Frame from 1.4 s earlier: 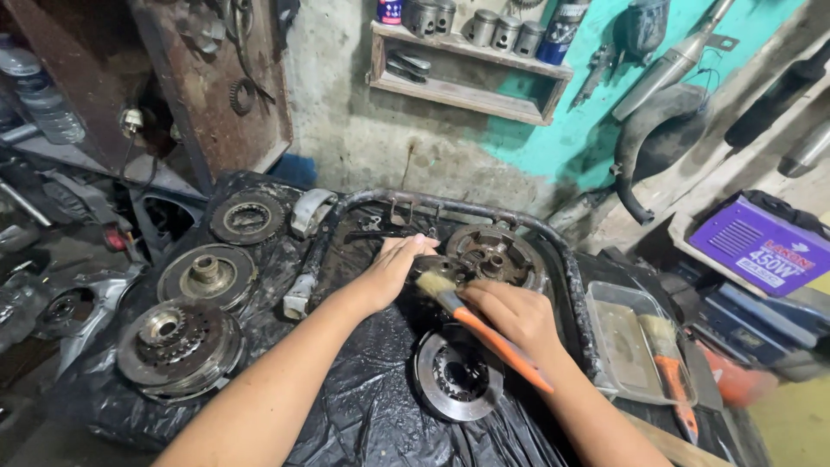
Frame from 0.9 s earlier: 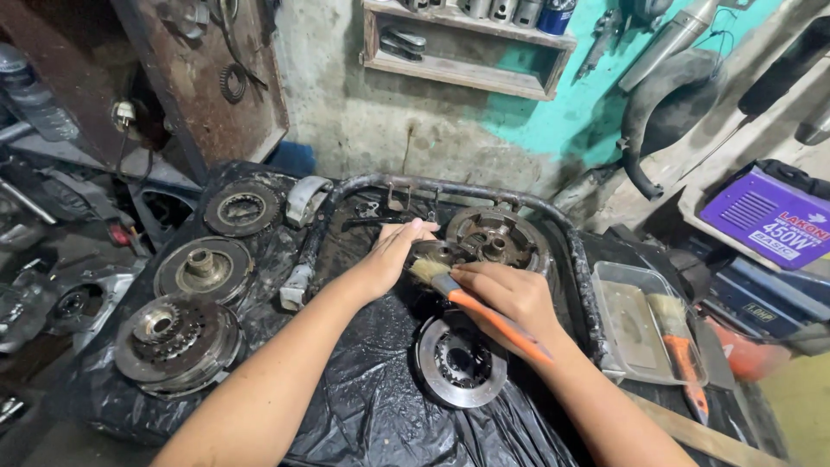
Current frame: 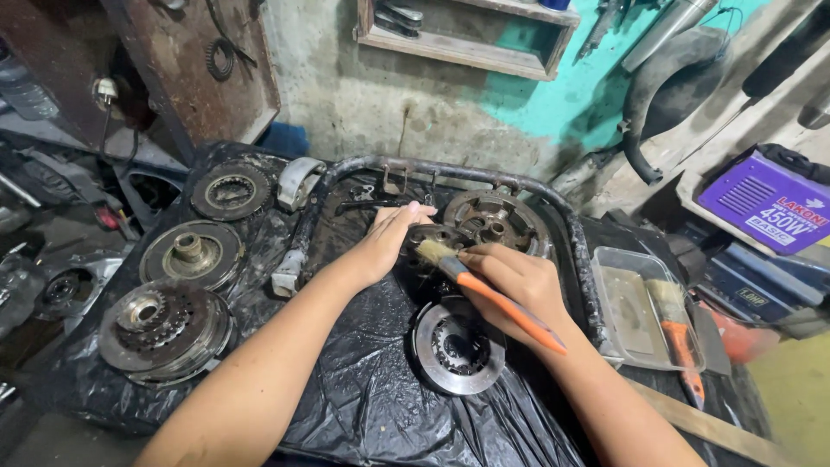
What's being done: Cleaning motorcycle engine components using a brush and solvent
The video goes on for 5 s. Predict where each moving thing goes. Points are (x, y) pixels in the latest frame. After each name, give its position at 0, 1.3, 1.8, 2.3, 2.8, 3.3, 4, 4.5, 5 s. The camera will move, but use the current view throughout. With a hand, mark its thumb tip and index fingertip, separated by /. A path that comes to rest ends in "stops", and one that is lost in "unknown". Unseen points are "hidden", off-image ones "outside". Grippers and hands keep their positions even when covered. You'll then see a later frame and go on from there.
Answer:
orange-handled paintbrush: (488, 293) (515, 290) (508, 296) (501, 300) (490, 309) (505, 297) (497, 304) (480, 307) (483, 306)
left hand: (411, 204)/(434, 232) (399, 202)/(426, 239) (403, 204)/(433, 240) (408, 206)/(441, 239) (414, 202)/(454, 221) (412, 202)/(445, 231) (412, 208)/(436, 218) (415, 208)/(431, 195) (413, 208)/(434, 200)
right hand: (462, 277)/(461, 271) (489, 271)/(495, 273) (484, 277)/(482, 270) (478, 281)/(476, 269) (473, 288)/(462, 272) (482, 280)/(477, 260) (475, 286)/(471, 271) (463, 281)/(461, 270) (466, 282)/(462, 265)

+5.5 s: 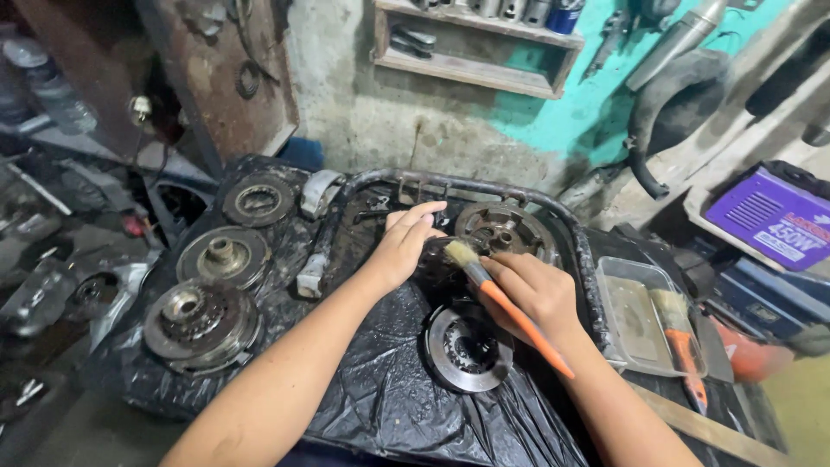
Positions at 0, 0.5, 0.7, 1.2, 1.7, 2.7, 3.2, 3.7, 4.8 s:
orange-handled paintbrush: (506, 305) (491, 314) (491, 311) (494, 304) (499, 306) stops
left hand: (426, 218)/(445, 205) (426, 211)/(453, 234) (424, 212)/(451, 242) (421, 210)/(450, 242) (418, 213)/(450, 246) (425, 212)/(460, 252) stops

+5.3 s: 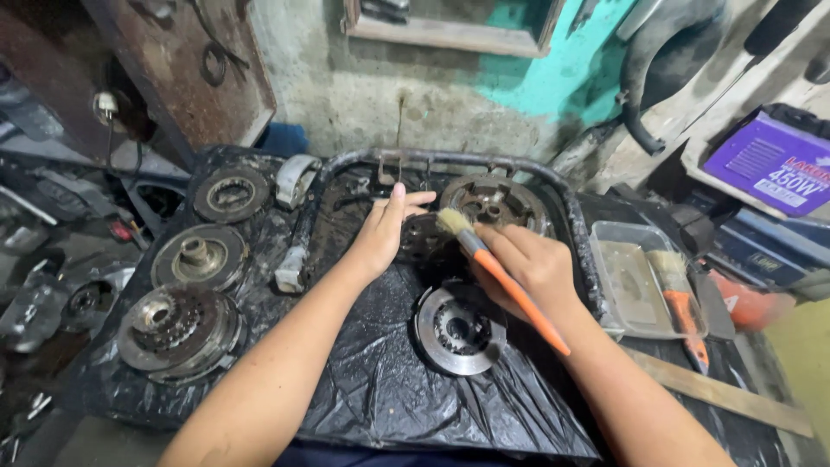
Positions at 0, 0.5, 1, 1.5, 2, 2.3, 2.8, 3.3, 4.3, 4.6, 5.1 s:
left hand: (400, 189)/(444, 216) (402, 189)/(444, 225) (402, 191)/(444, 227) (402, 188)/(445, 222) (402, 189)/(446, 222) (403, 189)/(445, 222) (402, 186)/(442, 201) (402, 186)/(446, 211) (400, 186)/(444, 212) (402, 187)/(445, 199) (402, 191)/(442, 230)

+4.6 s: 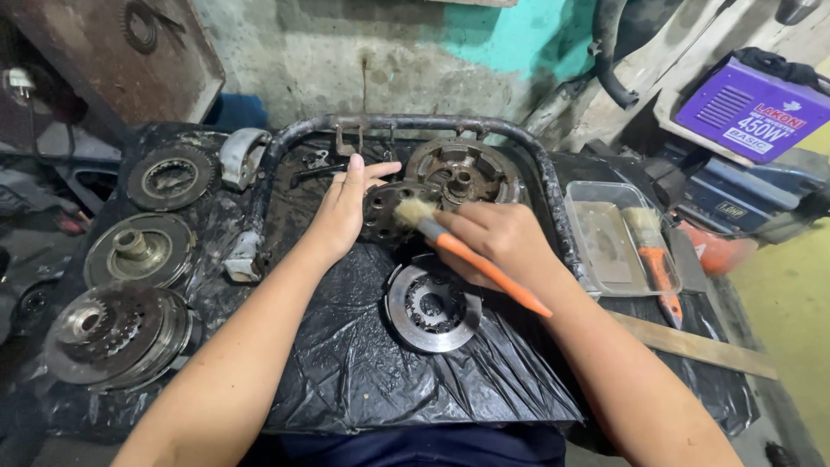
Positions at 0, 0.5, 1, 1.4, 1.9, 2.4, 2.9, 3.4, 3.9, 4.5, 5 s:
left hand: (358, 157)/(408, 168) (359, 162)/(408, 202) (355, 157)/(403, 168) stops
right hand: (444, 236)/(438, 220) (444, 228)/(443, 210) (440, 230)/(441, 208) (445, 232)/(442, 211) (443, 238)/(440, 215) (448, 223)/(447, 198) (446, 224)/(444, 203) (438, 234)/(436, 214) (434, 240)/(432, 221) (440, 231)/(442, 203) (438, 229)/(437, 204)

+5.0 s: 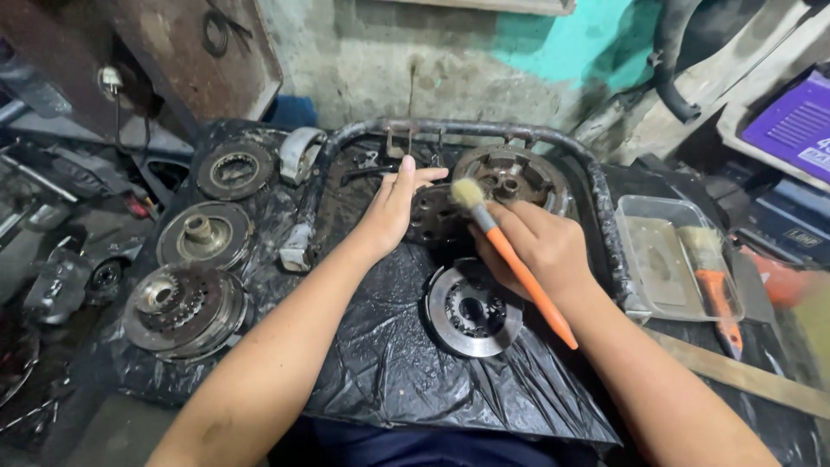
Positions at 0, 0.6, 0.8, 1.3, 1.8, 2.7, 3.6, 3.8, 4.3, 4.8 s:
orange-handled paintbrush: (511, 257) (505, 262) (507, 261) (492, 268) (507, 265) (526, 221) (499, 247) (491, 253) (475, 250) (471, 249)
dark metal disc with holes: (436, 215) (433, 215) (434, 215) (444, 210) (437, 215) (433, 177) (415, 215) (416, 227) (414, 210) (426, 217)
left hand: (407, 160)/(452, 172) (406, 160)/(451, 175) (407, 159)/(452, 176) (402, 164)/(442, 193) (436, 179)/(450, 203) (408, 152)/(432, 172) (414, 173)/(413, 198) (416, 170)/(410, 199) (408, 175)/(418, 178) (425, 180)/(451, 188)
right hand: (484, 234)/(484, 210) (484, 236)/(483, 217) (485, 237)/(482, 218) (462, 250)/(469, 241) (475, 239)/(467, 220) (499, 202)/(498, 183) (463, 235)/(461, 213) (456, 246)/(452, 221) (447, 241)/(440, 223) (444, 246)/(442, 227)

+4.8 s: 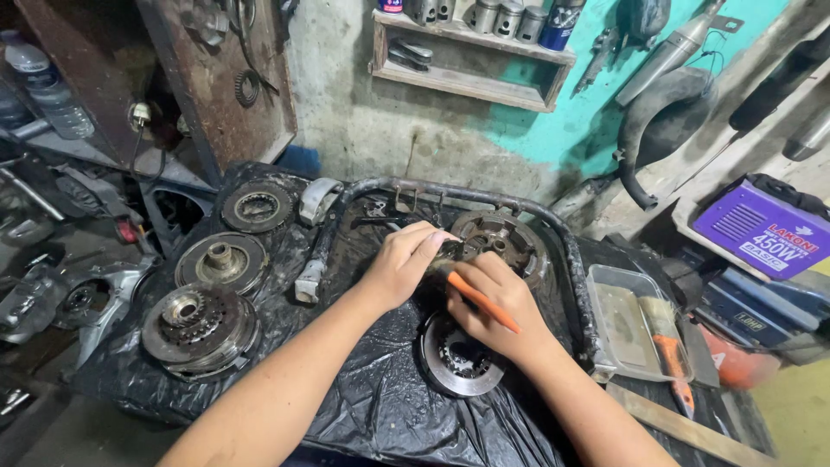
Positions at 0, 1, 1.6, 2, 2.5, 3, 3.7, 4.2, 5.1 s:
orange-handled paintbrush: (472, 294) (503, 273) (478, 294) (482, 291) (477, 296) (479, 299) (487, 286) stops
left hand: (438, 232)/(457, 241) (417, 220)/(443, 239) (424, 226)/(428, 249) (423, 227)/(422, 255) (421, 227)/(426, 251) (433, 232)/(435, 249) (420, 220)/(444, 243) (428, 227)/(436, 249) (435, 228)/(439, 249)
right hand: (448, 290)/(449, 273) (464, 269)/(462, 250) (458, 281)/(446, 269) (466, 279)/(458, 259) (462, 288)/(448, 273) (462, 297)/(446, 282) (463, 273)/(457, 248) (464, 278)/(457, 256) (469, 279)/(461, 260)

